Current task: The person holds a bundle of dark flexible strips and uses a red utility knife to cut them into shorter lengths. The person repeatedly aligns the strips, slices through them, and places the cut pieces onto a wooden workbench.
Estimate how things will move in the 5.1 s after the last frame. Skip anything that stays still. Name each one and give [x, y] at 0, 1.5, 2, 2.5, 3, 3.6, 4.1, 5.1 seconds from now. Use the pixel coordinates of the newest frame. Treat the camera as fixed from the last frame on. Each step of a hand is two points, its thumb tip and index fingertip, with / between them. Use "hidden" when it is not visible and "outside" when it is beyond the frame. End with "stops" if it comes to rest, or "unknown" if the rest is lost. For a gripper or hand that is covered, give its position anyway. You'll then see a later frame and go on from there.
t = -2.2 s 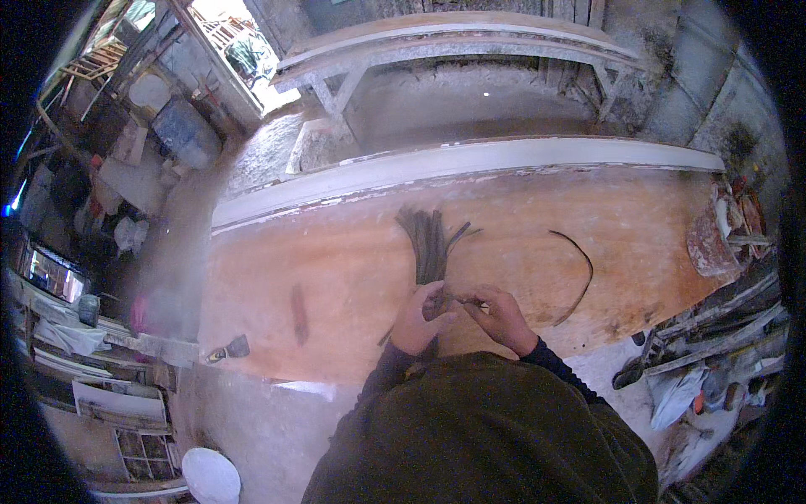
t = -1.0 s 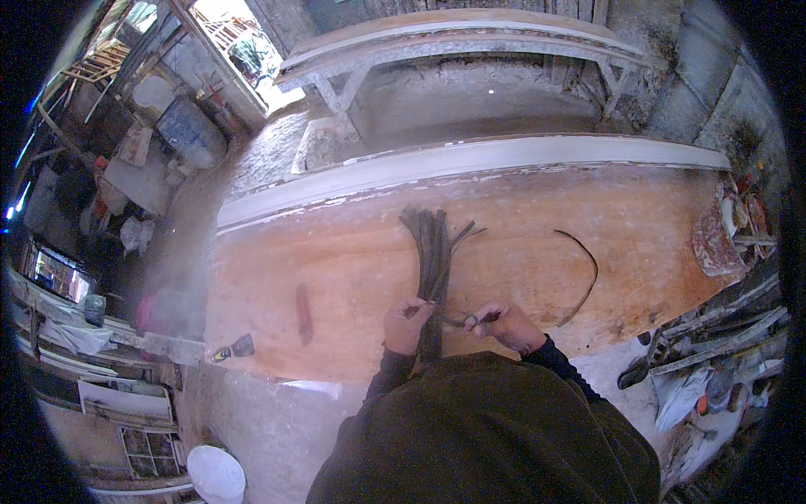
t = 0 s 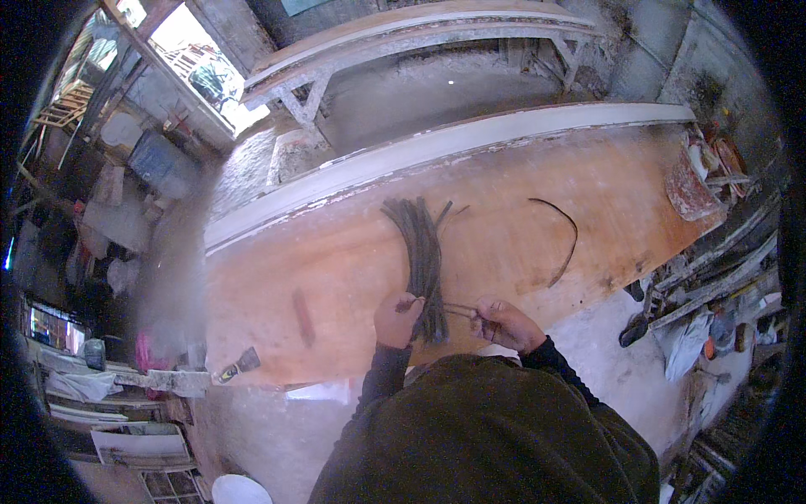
dark flexible strip: [453, 309] [533, 288] [504, 268] [511, 255] [497, 270] [496, 269] [535, 270] [528, 266]
left hand: [420, 305]/[413, 304] [527, 316]/[525, 311] [483, 261]/[478, 262] [503, 273]/[501, 271] [483, 269]/[477, 269] [476, 262]/[467, 262] [529, 296]/[528, 290] [518, 291]/[521, 286]
right hand: [480, 316]/[474, 318] [531, 266]/[534, 261] [524, 283]/[522, 281] [528, 248]/[530, 243] [522, 285]/[520, 278] [528, 279]/[526, 276] [534, 250]/[536, 245] [534, 246]/[537, 240]

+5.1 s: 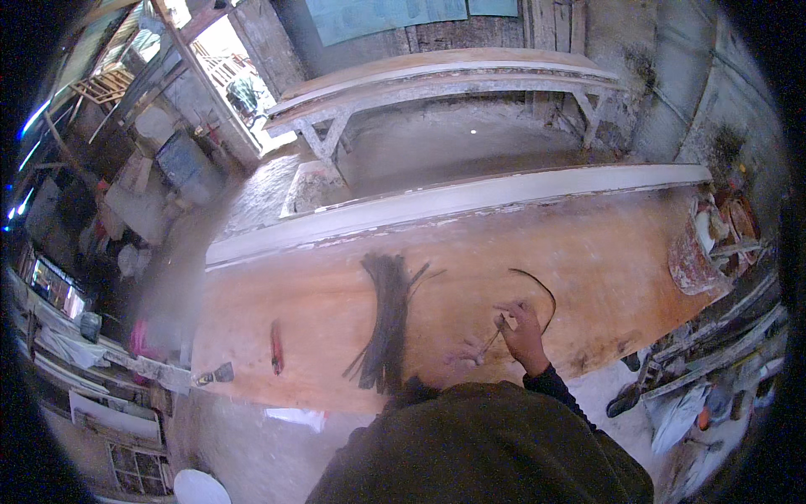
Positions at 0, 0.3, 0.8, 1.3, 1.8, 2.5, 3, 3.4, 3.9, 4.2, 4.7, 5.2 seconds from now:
dark flexible strip: [491, 340] [460, 338] [498, 346] [494, 351] [451, 350] [516, 292] stops
dark flexible strip: [554, 300] [554, 300] [554, 300] [554, 300] [554, 300] [552, 295] [550, 301] [535, 301] [479, 340] [477, 328] [514, 286] [467, 294]
left hand: [475, 363]/[480, 359] [439, 332]/[434, 327] [486, 363]/[485, 357] [491, 378]/[485, 377] [424, 324]/[426, 319] [459, 346]/[458, 320] [457, 344]/[457, 322] [465, 349]/[462, 322] [442, 338]/[447, 331] [421, 335]/[423, 332] [439, 336]/[438, 335] [471, 336]/[473, 330]
right hand: [501, 320]/[505, 315] [486, 354]/[484, 349] [493, 331]/[501, 330] [499, 332]/[496, 329] [479, 368]/[476, 370] [533, 315]/[544, 304] [552, 319]/[560, 316] [545, 309]/[548, 306] [501, 342]/[507, 343] [537, 329]/[535, 336] [522, 316]/[520, 310] [475, 331]/[478, 332]

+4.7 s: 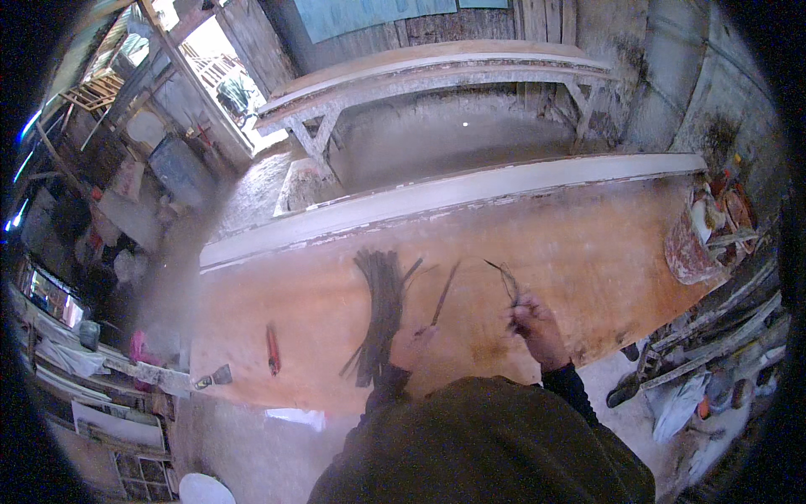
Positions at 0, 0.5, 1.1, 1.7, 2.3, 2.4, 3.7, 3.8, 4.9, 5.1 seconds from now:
dark flexible strip: [506, 280] [459, 290] [461, 289] [440, 306] [455, 308] [465, 306] [480, 321] [480, 321] [468, 340] [465, 341]
left hand: [433, 332]/[432, 331] [466, 331]/[467, 325] [466, 337]/[467, 327] [449, 328]/[455, 331] [459, 333]/[460, 331] [460, 332]/[460, 329] [467, 346]/[457, 328] [468, 346]/[457, 327] [464, 338]/[460, 332] [461, 337]/[460, 333]
right hand: [516, 310]/[514, 304] [470, 326]/[472, 327] [471, 326]/[478, 326] [462, 347]/[461, 343] [472, 331]/[471, 328] [472, 334]/[471, 329] [477, 339]/[476, 334] [477, 340]/[476, 334] [471, 339]/[468, 338] [467, 337]/[458, 335]

